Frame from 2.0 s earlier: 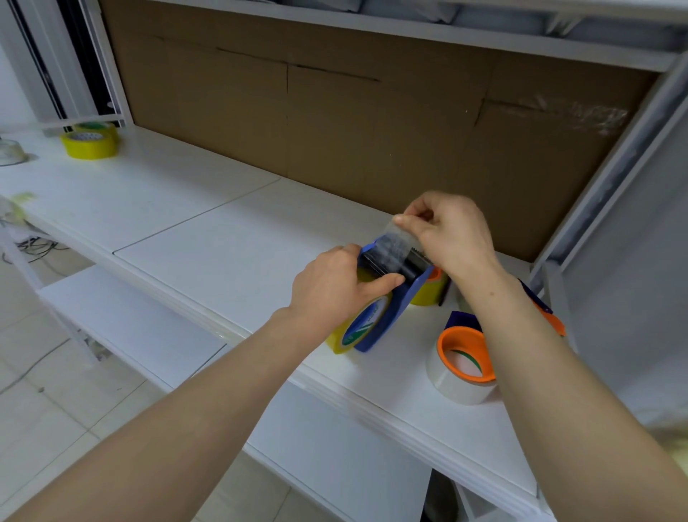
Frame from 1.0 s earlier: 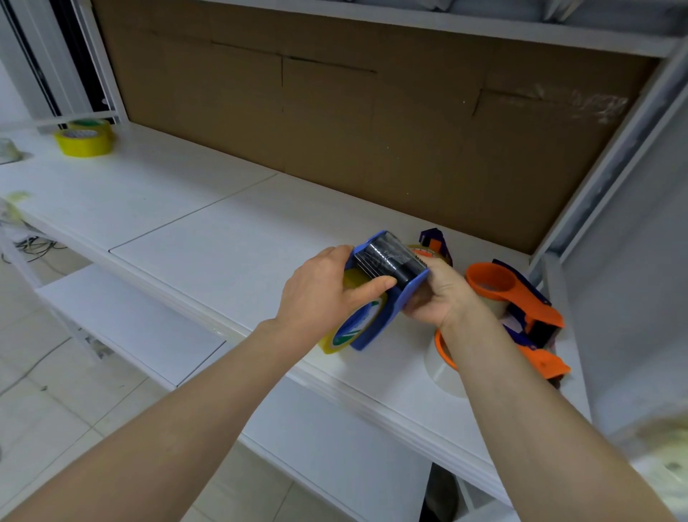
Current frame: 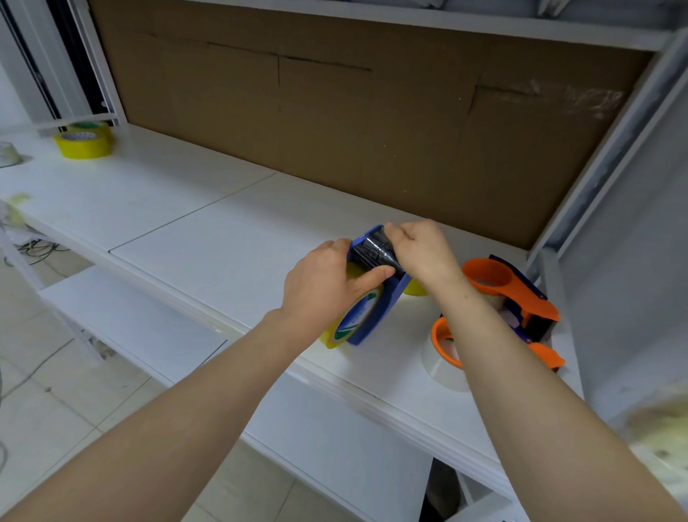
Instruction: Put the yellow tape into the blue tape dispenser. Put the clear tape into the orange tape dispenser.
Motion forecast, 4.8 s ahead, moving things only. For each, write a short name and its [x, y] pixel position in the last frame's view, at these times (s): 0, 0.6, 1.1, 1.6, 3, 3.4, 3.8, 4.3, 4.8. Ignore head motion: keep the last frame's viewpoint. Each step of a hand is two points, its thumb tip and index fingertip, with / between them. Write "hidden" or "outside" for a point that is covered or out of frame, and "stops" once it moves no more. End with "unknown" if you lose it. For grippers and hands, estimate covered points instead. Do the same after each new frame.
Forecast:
blue tape dispenser with yellow tape: [365, 287] [327, 277] [341, 288] [382, 287] [421, 266] stops
orange tape dispenser: [514, 291] [514, 291] [514, 291] [514, 291] [320, 272] [315, 298] [324, 307] [328, 315] [327, 300]
clear tape roll: [489, 296] [489, 296] [489, 296] [489, 296] [329, 233] [323, 274] [337, 285] [350, 280] [341, 234]
left hand: [392, 262]/[357, 254] [324, 228]/[314, 245] [349, 291]/[335, 295] [404, 348]/[365, 261] [321, 237]/[298, 204] [326, 287]/[299, 229] [352, 334]/[326, 258] [324, 326]/[323, 275] [346, 271]/[302, 211]
right hand: [387, 221]/[393, 257] [326, 308]/[338, 268] [368, 287]/[377, 257] [392, 277]/[408, 269] [337, 241]/[331, 229] [340, 283]/[361, 249] [332, 305]/[350, 235] [346, 304]/[360, 238] [360, 203]/[339, 232]

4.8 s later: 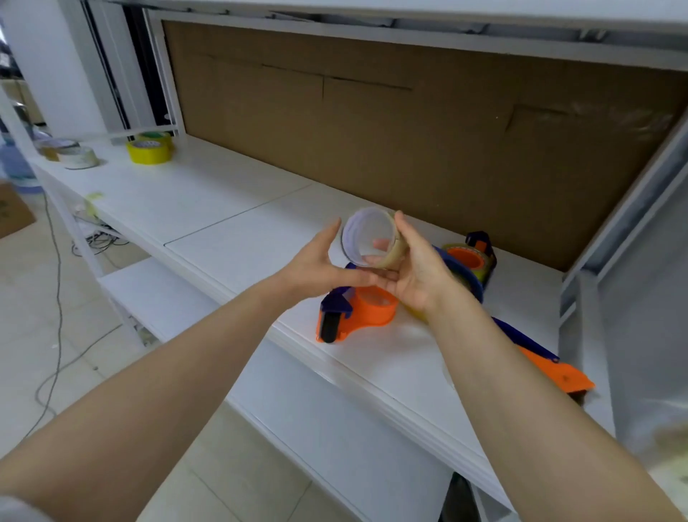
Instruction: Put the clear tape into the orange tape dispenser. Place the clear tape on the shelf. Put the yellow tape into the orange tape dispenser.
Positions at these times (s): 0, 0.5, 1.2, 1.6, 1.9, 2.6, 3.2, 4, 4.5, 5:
clear tape roll: [372, 239] [221, 229] [12, 175] [28, 135] [44, 124] [89, 123] [103, 136] [51, 117] hidden hidden
yellow tape roll: [148, 152] [148, 152] [148, 152] [148, 152] [148, 152] [144, 151] [159, 154] [139, 179] [153, 293] [366, 338]
left hand: [374, 275]/[337, 217] [250, 250]/[200, 201] [35, 194]/[10, 161] [41, 143]/[20, 121] [62, 132]/[38, 115] [96, 130]/[92, 123] [110, 145]/[115, 127] [102, 139]/[98, 144] [80, 231]/[105, 244] [345, 278]/[353, 270]
right hand: [391, 212]/[370, 239] [226, 227]/[242, 233] [35, 177]/[52, 187] [39, 133]/[52, 144] [58, 125]/[56, 126] [118, 146]/[121, 141] [124, 148]/[145, 144] [95, 147]/[117, 155] [79, 246]/[119, 261] [309, 294]/[345, 302]

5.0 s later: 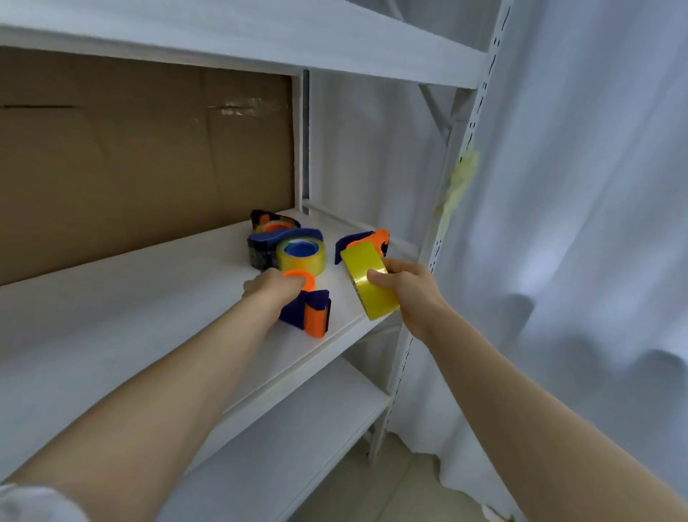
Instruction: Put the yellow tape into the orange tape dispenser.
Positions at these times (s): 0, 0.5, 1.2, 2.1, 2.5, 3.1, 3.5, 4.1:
orange tape dispenser: [304, 305] [310, 291] [325, 309] [335, 299] [329, 308] [320, 302] [319, 305] [333, 255]
yellow tape roll: [370, 280] [348, 248] [336, 263] [354, 256] [343, 272] [344, 296] [338, 300] [331, 285]
left hand: [303, 279]/[276, 282] [292, 267]/[294, 269] [323, 280]/[311, 287] [348, 284]/[313, 263] [310, 275]/[294, 262] [311, 283]/[294, 272] [311, 298]/[295, 279] [345, 263]/[342, 259]
right hand: [366, 273]/[370, 262] [355, 242]/[351, 231] [362, 265]/[340, 247] [378, 259]/[364, 238] [371, 278]/[348, 261] [376, 312]/[343, 278] [370, 310]/[300, 270] [346, 256]/[328, 265]

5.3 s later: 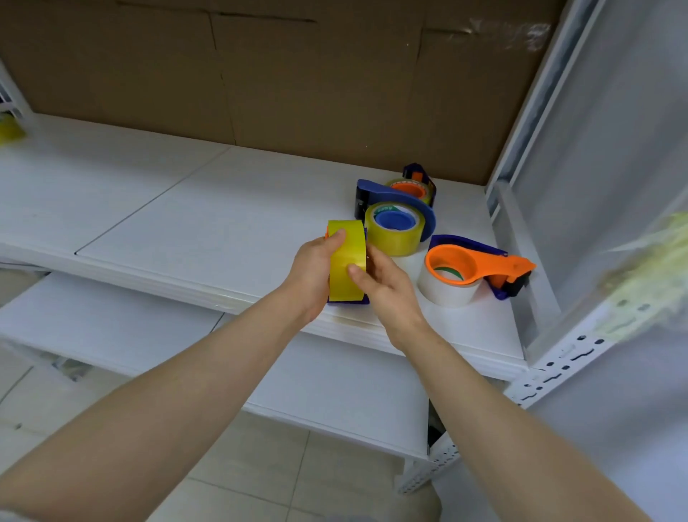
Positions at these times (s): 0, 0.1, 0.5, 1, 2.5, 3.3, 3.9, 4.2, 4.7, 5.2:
orange tape dispenser: [348, 282] [349, 281] [350, 277] [347, 277] [342, 280] [331, 271] [347, 278] [345, 272] [337, 270] [339, 269]
yellow tape roll: [346, 260] [347, 260] [349, 256] [349, 255] [343, 262] [347, 257] [333, 262] [324, 260] [313, 264] [307, 273]
left hand: [342, 234]/[359, 237] [347, 241]/[360, 242] [346, 245]/[353, 242] [347, 245]/[354, 241] [360, 265]/[361, 246] [358, 248]/[356, 236] [360, 268]/[345, 246] [348, 250]/[344, 246] [332, 248]/[329, 250] [311, 230]/[307, 249]
right hand: [348, 264]/[349, 240] [353, 255]/[352, 237] [363, 255]/[360, 237] [351, 278]/[352, 250] [353, 236]/[345, 214] [348, 213]/[351, 212] [350, 204]/[354, 208] [342, 171]/[348, 172] [358, 136]/[359, 141] [378, 207]/[378, 220]

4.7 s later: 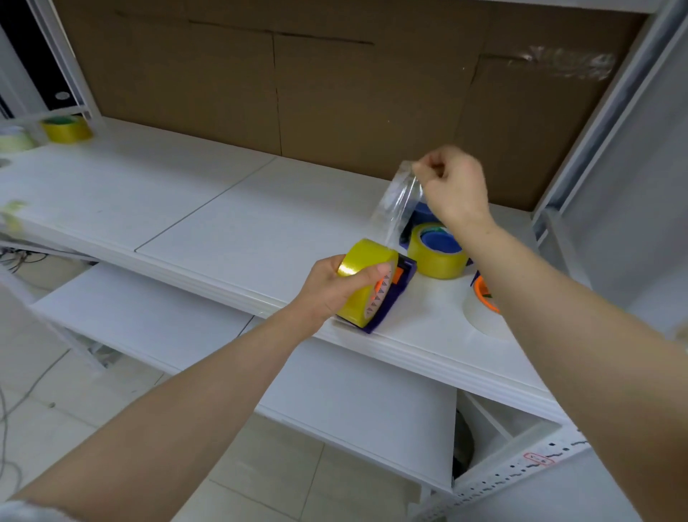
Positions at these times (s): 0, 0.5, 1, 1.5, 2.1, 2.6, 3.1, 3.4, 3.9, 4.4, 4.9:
orange tape dispenser: [389, 291] [389, 290] [390, 291] [398, 253] [391, 248] [394, 252] [403, 256] [404, 256] [405, 258] [417, 258] [415, 257]
yellow tape roll: [365, 282] [357, 290] [359, 286] [367, 283] [362, 290] [363, 293] [371, 293] [369, 293] [371, 295] stops
left hand: [387, 269]/[382, 269] [368, 249]/[356, 266] [381, 244]/[371, 254] [371, 250]/[369, 261] [367, 222]/[366, 253] [375, 232]/[365, 255] [389, 241]/[363, 250] [384, 237]/[363, 251] [400, 243]/[372, 255] [416, 241]/[384, 266] [412, 241]/[383, 260]
right hand: [420, 159]/[419, 164] [428, 229]/[428, 242] [428, 238]/[435, 245] [432, 207]/[433, 212] [414, 190]/[416, 193] [403, 207]/[413, 205] [413, 211]/[418, 207] [404, 201]/[419, 199] [409, 205]/[428, 204] [438, 216]/[454, 219] [439, 204]/[450, 207]

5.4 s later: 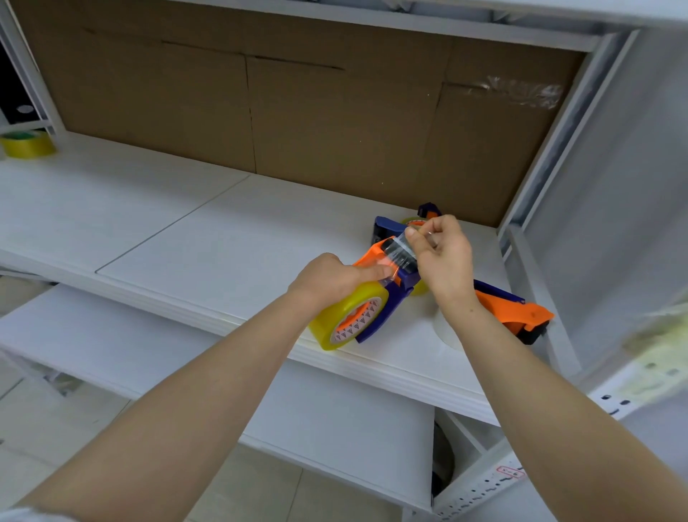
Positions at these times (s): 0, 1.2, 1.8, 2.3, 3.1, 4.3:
orange tape dispenser: [387, 274] [382, 271] [381, 271] [378, 272] [373, 272] [375, 263]
left hand: [389, 267]/[360, 279] [367, 251]/[353, 278] [357, 256]/[354, 275] [352, 259]/[350, 281] stops
right hand: [411, 225]/[420, 229] [404, 218]/[411, 226] [408, 210]/[414, 220] [389, 236]/[400, 239] [384, 225]/[381, 253] [389, 235]/[377, 240]

